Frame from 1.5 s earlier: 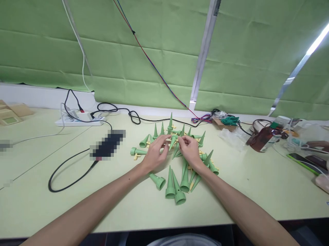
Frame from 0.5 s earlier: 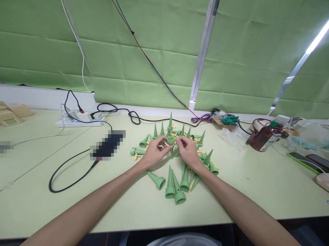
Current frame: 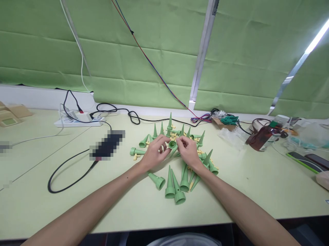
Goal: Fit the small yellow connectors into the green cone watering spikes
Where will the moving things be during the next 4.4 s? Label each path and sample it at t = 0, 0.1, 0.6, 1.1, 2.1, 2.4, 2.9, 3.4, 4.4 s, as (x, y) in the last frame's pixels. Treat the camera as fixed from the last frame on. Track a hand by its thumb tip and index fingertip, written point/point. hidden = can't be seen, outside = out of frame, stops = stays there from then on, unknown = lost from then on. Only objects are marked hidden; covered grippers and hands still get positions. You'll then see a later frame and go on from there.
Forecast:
left hand: (169, 148)/(171, 143) (167, 148)/(172, 143) (169, 139)/(167, 148) (173, 145)/(168, 149) (173, 148)/(173, 146) (173, 147)/(173, 143) (177, 145)/(177, 142) (176, 145)/(177, 142) (174, 144)/(178, 141)

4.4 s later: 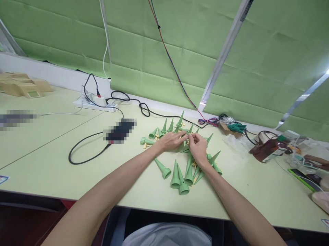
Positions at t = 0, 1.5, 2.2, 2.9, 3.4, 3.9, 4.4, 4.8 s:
left hand: (181, 140)/(186, 138) (186, 131)/(186, 143) (187, 134)/(181, 141) (187, 139)/(191, 137) (189, 136)/(184, 143) (189, 135)/(185, 143) (187, 137)/(187, 139) (187, 137)/(187, 140)

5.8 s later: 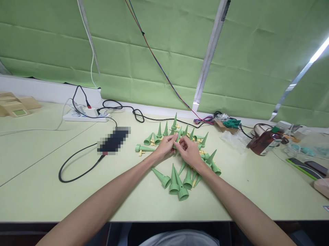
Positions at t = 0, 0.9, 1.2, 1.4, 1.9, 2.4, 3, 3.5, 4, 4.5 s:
right hand: (176, 143)/(179, 146) (175, 143)/(179, 147) (175, 143)/(180, 147) (174, 143)/(179, 147) (181, 138)/(181, 144) (179, 140)/(180, 143) (177, 145)/(179, 145) stops

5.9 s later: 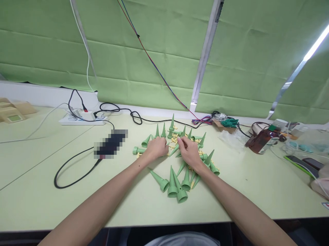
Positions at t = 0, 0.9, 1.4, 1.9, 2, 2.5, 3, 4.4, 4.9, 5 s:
left hand: (166, 146)/(164, 150) (176, 143)/(173, 150) (170, 142)/(173, 144) (168, 144)/(169, 148) (168, 144)/(169, 148) (167, 143)/(169, 147) (174, 146)/(180, 145) (170, 145)/(171, 149) stops
right hand: (178, 139)/(179, 146) (183, 136)/(181, 144) (184, 135)/(180, 142) (183, 136)/(179, 143) (183, 136)/(179, 143) (181, 137)/(181, 145) (179, 139)/(176, 140) (174, 143)/(173, 147) stops

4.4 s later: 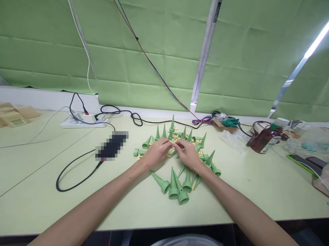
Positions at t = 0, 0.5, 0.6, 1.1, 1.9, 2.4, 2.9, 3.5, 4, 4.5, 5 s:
green cone watering spike: hidden hidden hidden (164, 149) (164, 145) (163, 143) (167, 141) (166, 144) stops
left hand: (171, 146)/(171, 150) (169, 147)/(171, 150) (170, 147)/(171, 150) (168, 148)/(166, 149) (166, 144)/(166, 143) (166, 142)/(165, 140) (170, 142)/(168, 139) (172, 143)/(166, 149) (172, 143)/(164, 149) (173, 144)/(168, 149) (173, 143)/(167, 149)

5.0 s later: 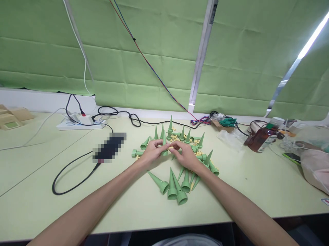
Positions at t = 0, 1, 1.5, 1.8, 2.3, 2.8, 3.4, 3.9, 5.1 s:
right hand: (171, 149)/(169, 149) (171, 147)/(172, 152) (171, 147)/(170, 148) (172, 146)/(174, 153) (171, 148)/(170, 149) (172, 145)/(176, 155) (171, 148)/(172, 152) (172, 146)/(177, 155) (172, 148)/(175, 154)

